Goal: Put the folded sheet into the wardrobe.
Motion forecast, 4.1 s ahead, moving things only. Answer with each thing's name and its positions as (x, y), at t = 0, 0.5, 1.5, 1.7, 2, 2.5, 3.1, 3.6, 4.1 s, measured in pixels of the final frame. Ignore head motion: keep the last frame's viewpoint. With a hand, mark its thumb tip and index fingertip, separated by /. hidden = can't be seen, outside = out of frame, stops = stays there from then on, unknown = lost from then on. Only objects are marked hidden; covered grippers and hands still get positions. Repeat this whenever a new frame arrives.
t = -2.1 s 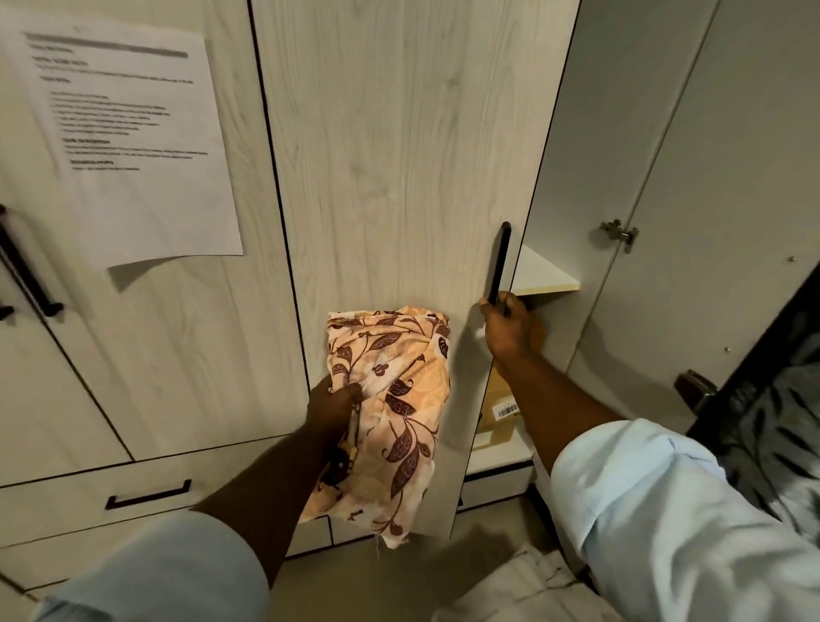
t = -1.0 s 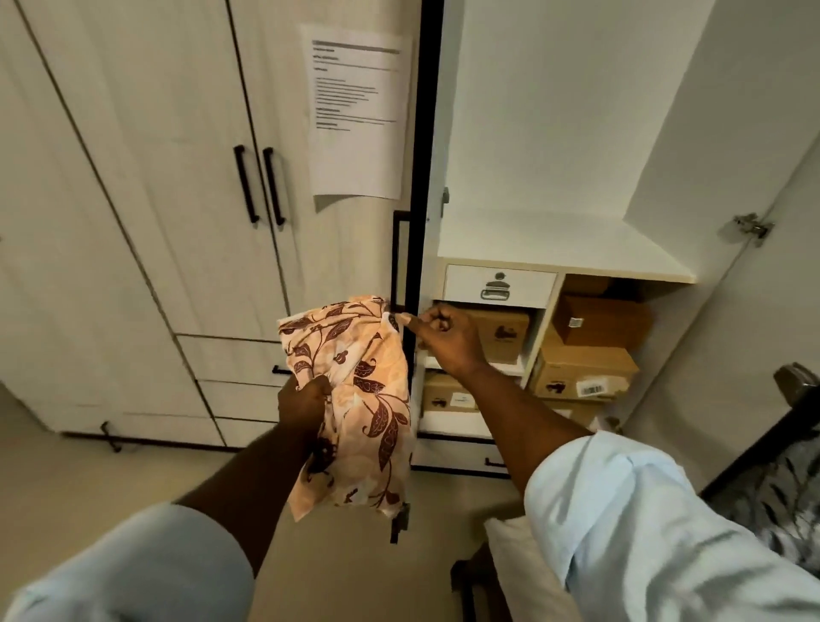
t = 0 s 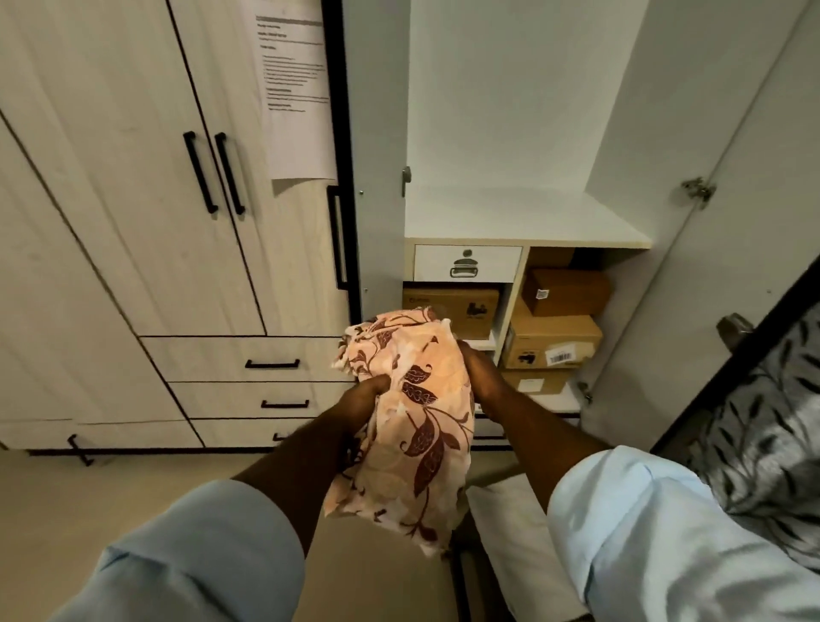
peach floral sheet: (410, 423) (479, 370) (524, 254) (518, 215) (499, 195) (465, 197) (445, 196) stops
left hand: (389, 382)/(398, 380) (466, 356)/(467, 346) (525, 233)/(507, 232) (525, 207)/(511, 201) (498, 189)/(475, 173) (472, 198)/(462, 202) (443, 199)/(437, 199) (475, 206)/(459, 209) (484, 245)/(465, 237)
right hand: (450, 340)/(439, 357) (519, 331)/(495, 347) (541, 259)/(544, 254) (533, 217)/(541, 212) (513, 186)/(517, 191) (479, 199)/(487, 197) (465, 193)/(473, 194) (501, 202)/(503, 208) (516, 235)/(524, 236)

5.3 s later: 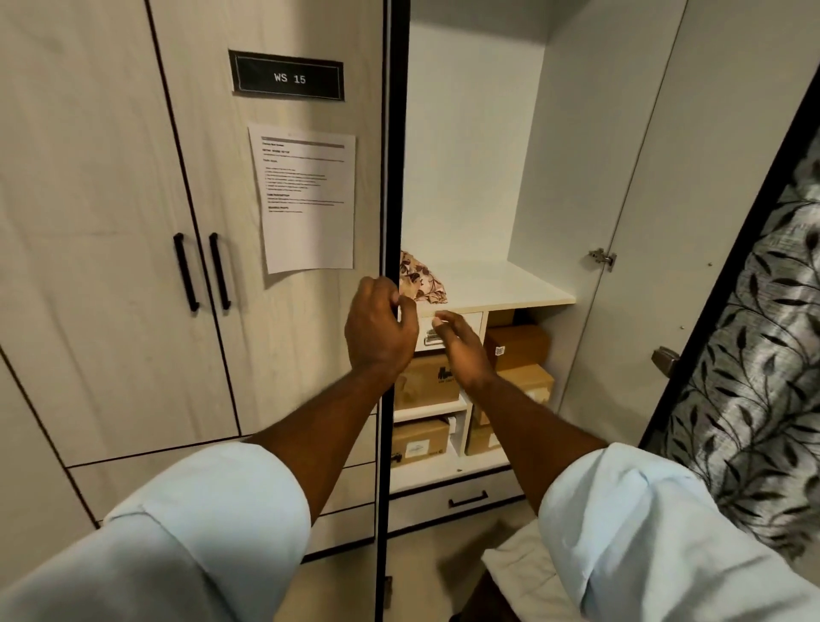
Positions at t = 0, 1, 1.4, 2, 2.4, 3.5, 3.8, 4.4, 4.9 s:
light wood wardrobe door with black handle: (392, 257) (441, 256) (473, 246) (467, 238) (453, 230) (449, 220) (451, 227) stops
light wood wardrobe door with black handle and lock: (685, 250) (685, 250) (685, 250) (685, 250) (685, 250) (685, 250) (685, 250) (685, 250) (667, 258)
left hand: (405, 296)/(399, 298) (459, 309)/(456, 315) (523, 294)/(520, 299) (534, 275)/(527, 277) (526, 266)/(520, 276) (512, 260)/(508, 266) (545, 280)/(528, 267) (645, 313)/(636, 307) (634, 305)/(623, 301)
right hand: (436, 319)/(430, 316) (463, 336)/(469, 323) (531, 315)/(537, 312) (534, 304)/(535, 309) (527, 292)/(525, 297) (524, 290)/(525, 296) (574, 306)/(573, 305) (706, 325)/(733, 318) (703, 303)/(689, 310)

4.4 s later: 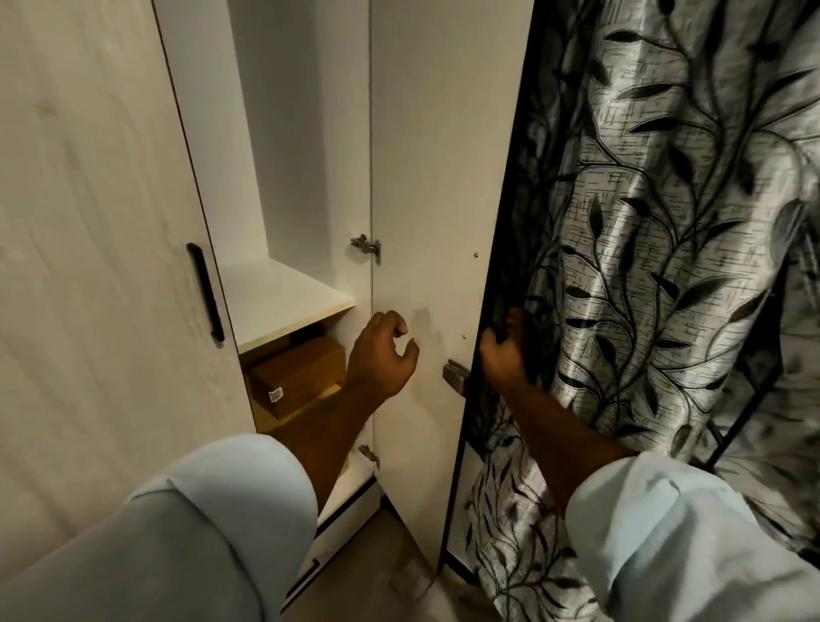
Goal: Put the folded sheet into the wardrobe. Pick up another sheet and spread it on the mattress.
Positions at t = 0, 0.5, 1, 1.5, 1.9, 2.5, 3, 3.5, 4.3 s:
light wood wardrobe door with black handle and lock: (433, 250) (427, 253) (361, 248) (322, 231) (298, 225) (298, 221) (316, 436) stops
left hand: (416, 342)/(404, 336) (401, 333)/(386, 330) (346, 329)/(323, 341) (220, 333)/(208, 337) (214, 308)/(212, 326) (222, 316)/(214, 329) (258, 372)/(221, 343) (371, 520)/(364, 496) outside
right hand: (486, 332)/(510, 314) (477, 306)/(465, 318) (357, 306)/(365, 312) (290, 303)/(298, 312) (254, 295)/(268, 308) (235, 287)/(250, 306) (295, 398)/(310, 385) (419, 540)/(426, 530) outside

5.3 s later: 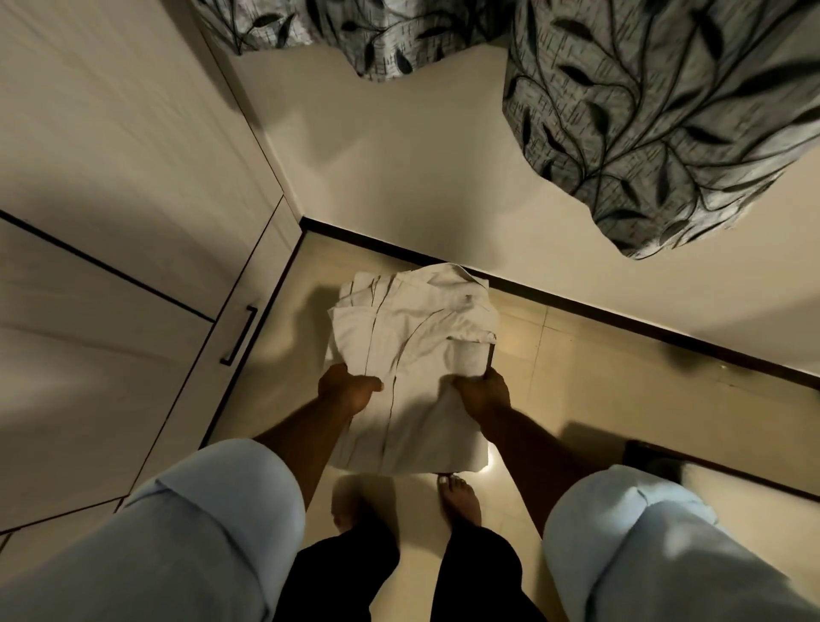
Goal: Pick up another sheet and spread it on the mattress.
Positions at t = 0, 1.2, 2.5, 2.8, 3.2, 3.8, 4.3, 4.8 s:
plain beige sheet: (413, 372) hidden hidden hidden hidden hidden hidden outside
left hand: (385, 385)/(347, 374) outside unknown
right hand: (448, 375)/(479, 362) outside unknown

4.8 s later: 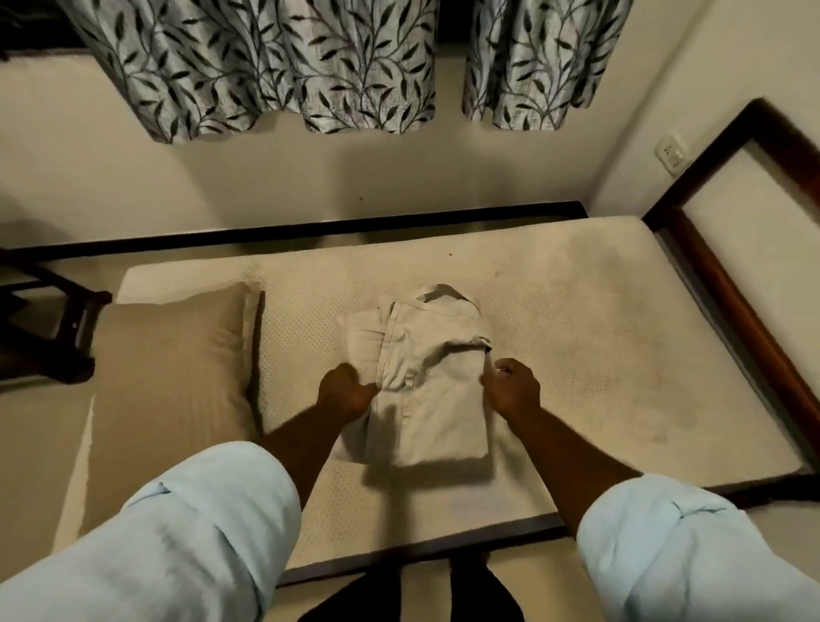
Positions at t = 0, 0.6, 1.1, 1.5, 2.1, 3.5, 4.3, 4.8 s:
plain beige sheet: (416, 381) (425, 383) (423, 387) (427, 377) (447, 356) (475, 345) (484, 370) (490, 345)
left hand: (383, 383)/(358, 379) (403, 411)/(388, 412) (403, 416)/(386, 415) (433, 394)/(431, 392) (446, 338)/(444, 345) (492, 266)/(484, 280) (475, 260)/(462, 271) (478, 256)/(472, 251)
right hand: (481, 378)/(488, 374) (456, 402)/(455, 399) (438, 412)/(436, 409) (428, 392)/(415, 371) (479, 324)/(488, 335) (555, 195)/(549, 204) (523, 282)/(520, 239) (513, 186)/(501, 193)

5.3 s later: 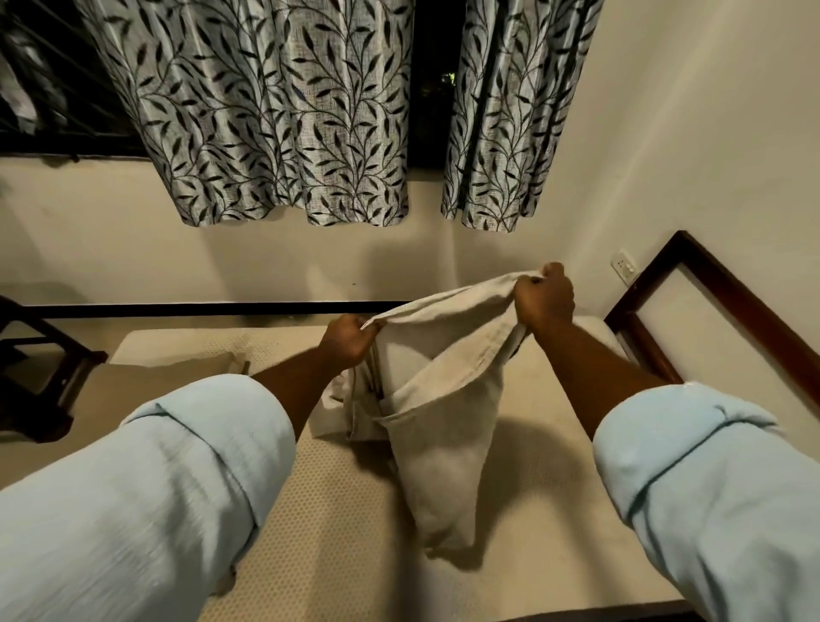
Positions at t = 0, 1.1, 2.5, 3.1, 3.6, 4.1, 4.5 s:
plain beige sheet: (438, 404) (423, 398) (400, 400) (399, 386) (397, 424) (404, 374) (400, 384)
left hand: (381, 319)/(366, 346) (377, 303)/(384, 322) (399, 290)/(402, 297) (287, 268)/(292, 276) (293, 298)/(255, 312) (419, 366)/(406, 343) (377, 281)/(383, 289)
right hand: (528, 281)/(538, 278) (472, 256)/(464, 267) (445, 275)/(460, 288) (518, 298)/(503, 288) (518, 296)/(504, 300) (468, 208)/(442, 207) (509, 264)/(539, 253)

